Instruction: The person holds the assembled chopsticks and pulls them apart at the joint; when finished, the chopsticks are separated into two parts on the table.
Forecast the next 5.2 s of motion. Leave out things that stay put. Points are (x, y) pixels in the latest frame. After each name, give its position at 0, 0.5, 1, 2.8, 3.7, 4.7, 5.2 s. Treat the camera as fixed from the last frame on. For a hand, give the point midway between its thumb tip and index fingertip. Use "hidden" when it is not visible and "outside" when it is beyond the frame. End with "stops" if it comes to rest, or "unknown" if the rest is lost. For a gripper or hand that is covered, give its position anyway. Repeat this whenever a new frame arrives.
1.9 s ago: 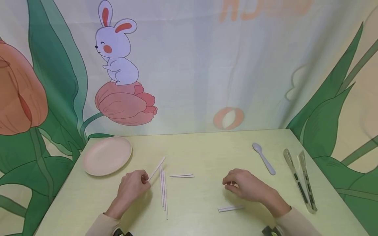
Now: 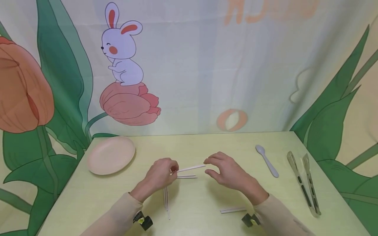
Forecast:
white chopstick handle half: (194, 168) (198, 167) (200, 168) (236, 165) (227, 172) (226, 177) (225, 182)
white chopstick tip half: (173, 172) (178, 171) (180, 172) (149, 167) (160, 169) (171, 166) (175, 166)
left hand: (177, 168) (181, 168) (183, 169) (154, 164) (166, 165) (176, 162) (180, 162)
right hand: (204, 164) (199, 165) (197, 167) (230, 162) (223, 168) (222, 173) (222, 179)

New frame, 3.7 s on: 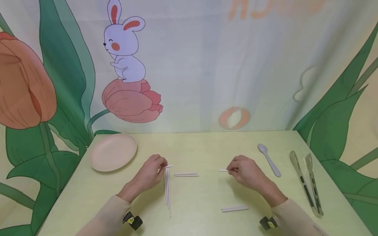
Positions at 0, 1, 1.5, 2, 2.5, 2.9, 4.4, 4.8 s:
white chopstick handle half: (229, 170) (228, 176) (227, 181) (228, 188) (227, 193) (227, 197) (229, 202) (230, 201)
white chopstick tip half: (162, 167) (172, 164) (176, 164) (180, 167) (182, 168) (184, 169) (186, 173) (186, 173)
left hand: (168, 163) (177, 160) (182, 161) (185, 162) (188, 164) (189, 165) (190, 169) (187, 167)
right hand: (225, 167) (224, 172) (224, 177) (224, 184) (223, 188) (223, 191) (226, 196) (226, 195)

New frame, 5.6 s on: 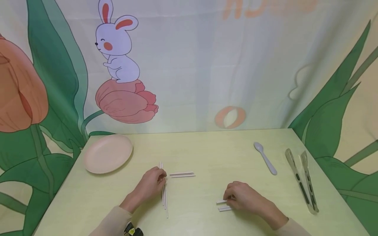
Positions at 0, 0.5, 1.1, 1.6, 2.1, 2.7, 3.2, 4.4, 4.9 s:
white chopstick handle half: (161, 168) (161, 168) (160, 173) (159, 173) (159, 171) (158, 170) (162, 162) (189, 159) (197, 161)
white chopstick tip half: (162, 197) (162, 197) (162, 195) (158, 195) (152, 191) (149, 188) (148, 179) (168, 164) (176, 163)
left hand: (168, 174) (165, 177) (164, 179) (161, 180) (156, 180) (153, 178) (155, 170) (174, 159) (182, 159)
right hand: (223, 195) (224, 195) (224, 195) (224, 196) (224, 197) (225, 191) (223, 178) (209, 159) (205, 157)

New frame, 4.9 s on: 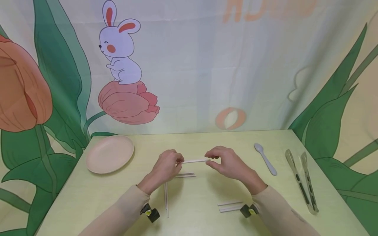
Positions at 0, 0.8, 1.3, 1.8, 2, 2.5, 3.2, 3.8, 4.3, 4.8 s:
white chopstick handle half: (198, 161) (204, 164) (206, 166) (234, 160) (228, 162) (225, 163) (225, 166) (225, 173) (227, 182) (229, 190)
white chopstick tip half: (177, 163) (184, 164) (186, 166) (158, 162) (164, 164) (168, 165) (173, 166) (177, 164) (181, 164) (180, 166)
left hand: (183, 159) (191, 161) (193, 163) (166, 158) (171, 159) (174, 161) (179, 162) (183, 160) stops
right hand: (205, 157) (199, 162) (201, 162) (222, 156) (219, 158) (217, 159) (217, 162) (216, 169) (218, 177) (221, 184)

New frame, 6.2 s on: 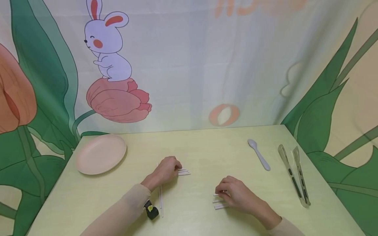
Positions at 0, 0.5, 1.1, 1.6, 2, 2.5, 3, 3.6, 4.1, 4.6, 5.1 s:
white chopstick tip half: (161, 197) (161, 197) (161, 197) (161, 197) (161, 197) (161, 197) (159, 196) (153, 197) (149, 193) (149, 192) (147, 183)
left hand: (181, 165) (181, 165) (178, 165) (170, 170) (167, 176) (163, 179) (161, 180) (156, 180) (153, 182) (153, 181) (153, 172)

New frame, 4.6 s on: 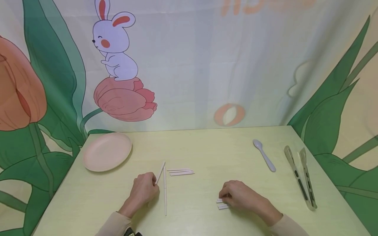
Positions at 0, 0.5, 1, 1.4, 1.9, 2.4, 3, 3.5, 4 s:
white chopstick handle half: (161, 170) (162, 163) (171, 153) (182, 150) (192, 151) (200, 152) (202, 154) (203, 153) hidden
white chopstick tip half: (154, 190) (151, 181) (154, 168) (162, 160) (172, 156) (180, 155) (182, 155) (183, 154) hidden
left hand: (158, 179) (158, 170) (162, 160) (169, 155) (179, 151) (186, 151) stops
right hand: (219, 193) (220, 182) (215, 165) (210, 155) (202, 149) (197, 149) stops

